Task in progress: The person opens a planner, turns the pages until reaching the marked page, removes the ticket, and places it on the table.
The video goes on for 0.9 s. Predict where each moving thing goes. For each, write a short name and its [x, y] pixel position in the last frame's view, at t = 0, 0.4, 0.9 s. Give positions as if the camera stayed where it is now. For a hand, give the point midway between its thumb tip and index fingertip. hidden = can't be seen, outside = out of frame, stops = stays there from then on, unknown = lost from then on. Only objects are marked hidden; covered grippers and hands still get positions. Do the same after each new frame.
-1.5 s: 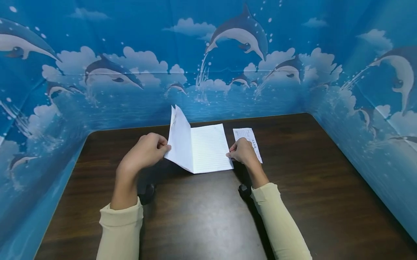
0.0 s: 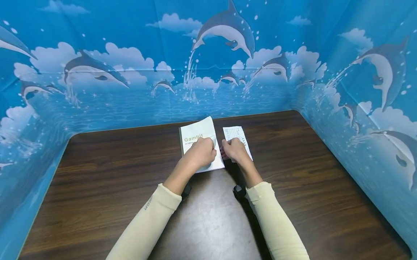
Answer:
left hand: [207, 153] [213, 159] [212, 167]

